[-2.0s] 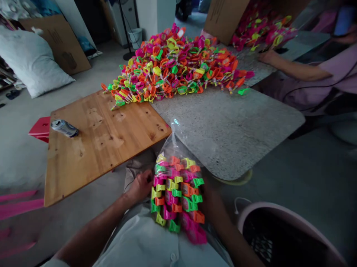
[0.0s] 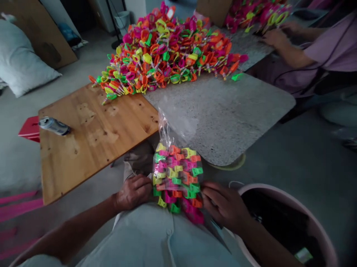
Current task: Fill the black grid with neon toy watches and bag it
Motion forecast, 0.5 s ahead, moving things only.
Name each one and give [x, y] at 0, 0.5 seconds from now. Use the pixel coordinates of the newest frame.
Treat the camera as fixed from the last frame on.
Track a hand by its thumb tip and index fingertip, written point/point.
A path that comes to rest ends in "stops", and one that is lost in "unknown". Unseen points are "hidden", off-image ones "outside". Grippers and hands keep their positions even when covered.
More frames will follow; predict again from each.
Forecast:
left hand: [149, 194]/[153, 192] [152, 197]/[152, 203]
right hand: [206, 194]/[201, 193] [210, 201]/[205, 199]

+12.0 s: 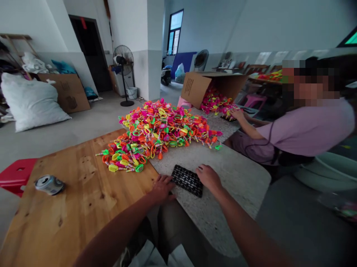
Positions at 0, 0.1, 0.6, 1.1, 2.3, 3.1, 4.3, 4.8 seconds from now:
orange toy watch: hidden hidden [162, 153] [181, 159] [175, 161] [171, 163] stops
green toy watch: hidden hidden hidden hidden hidden [172, 180] [174, 160] [174, 159]
left hand: [176, 198]/[176, 184] [177, 199]/[177, 186] [175, 196]/[176, 187] [174, 196]/[176, 187] [164, 188]/[167, 182] [160, 188]/[161, 185] [159, 176]/[162, 171] [135, 153]/[135, 153]
right hand: [196, 168]/[196, 168] [184, 163]/[183, 165] [164, 151]/[161, 149] [177, 161]/[177, 166] [175, 170]/[176, 173] [162, 185]/[160, 186] [172, 167]/[173, 169] [183, 170]/[180, 168]

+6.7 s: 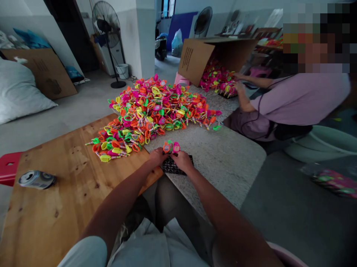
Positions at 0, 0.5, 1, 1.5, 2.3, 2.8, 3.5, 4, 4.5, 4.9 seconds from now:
yellow toy watch: hidden hidden hidden [122, 153] [194, 147] [180, 144] stops
green toy watch: hidden hidden hidden hidden hidden hidden hidden hidden [132, 136] [172, 159]
left hand: [168, 154]/[167, 152] [167, 155]/[166, 153] [130, 153]/[131, 146] [119, 155]/[121, 153] [160, 163]/[163, 157] [165, 157]/[164, 154] [165, 155]/[164, 155] [133, 147]/[139, 140] [134, 143]/[135, 142] [167, 170]/[169, 165]
right hand: [172, 155]/[172, 159] [171, 156]/[172, 158] [175, 159]/[174, 157] [165, 169]/[162, 167] [182, 154]/[182, 156] [175, 152]/[173, 154] [174, 153]/[173, 153] [177, 164]/[174, 162] [174, 170]/[171, 169] [172, 167]/[161, 171]

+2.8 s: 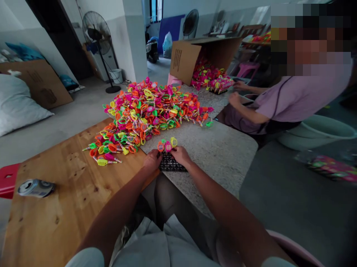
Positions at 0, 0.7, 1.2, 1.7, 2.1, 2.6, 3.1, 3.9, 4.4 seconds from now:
green toy watch: hidden hidden hidden [127, 138] [165, 156] [179, 156] [178, 145] stops
left hand: [161, 156]/[161, 154] [161, 154]/[161, 155] [129, 149]/[135, 142] [130, 145]/[131, 144] [162, 167]/[163, 163] [167, 168]/[170, 162] [162, 154]/[161, 150] [138, 152]/[141, 147] [137, 154]/[137, 154]
right hand: [170, 150]/[169, 152] [169, 151]/[169, 152] [172, 162]/[170, 160] [170, 167]/[167, 167] [166, 164]/[156, 169] [176, 161]/[175, 166] [175, 151]/[174, 153] [173, 153]/[174, 153] [171, 164]/[170, 159]

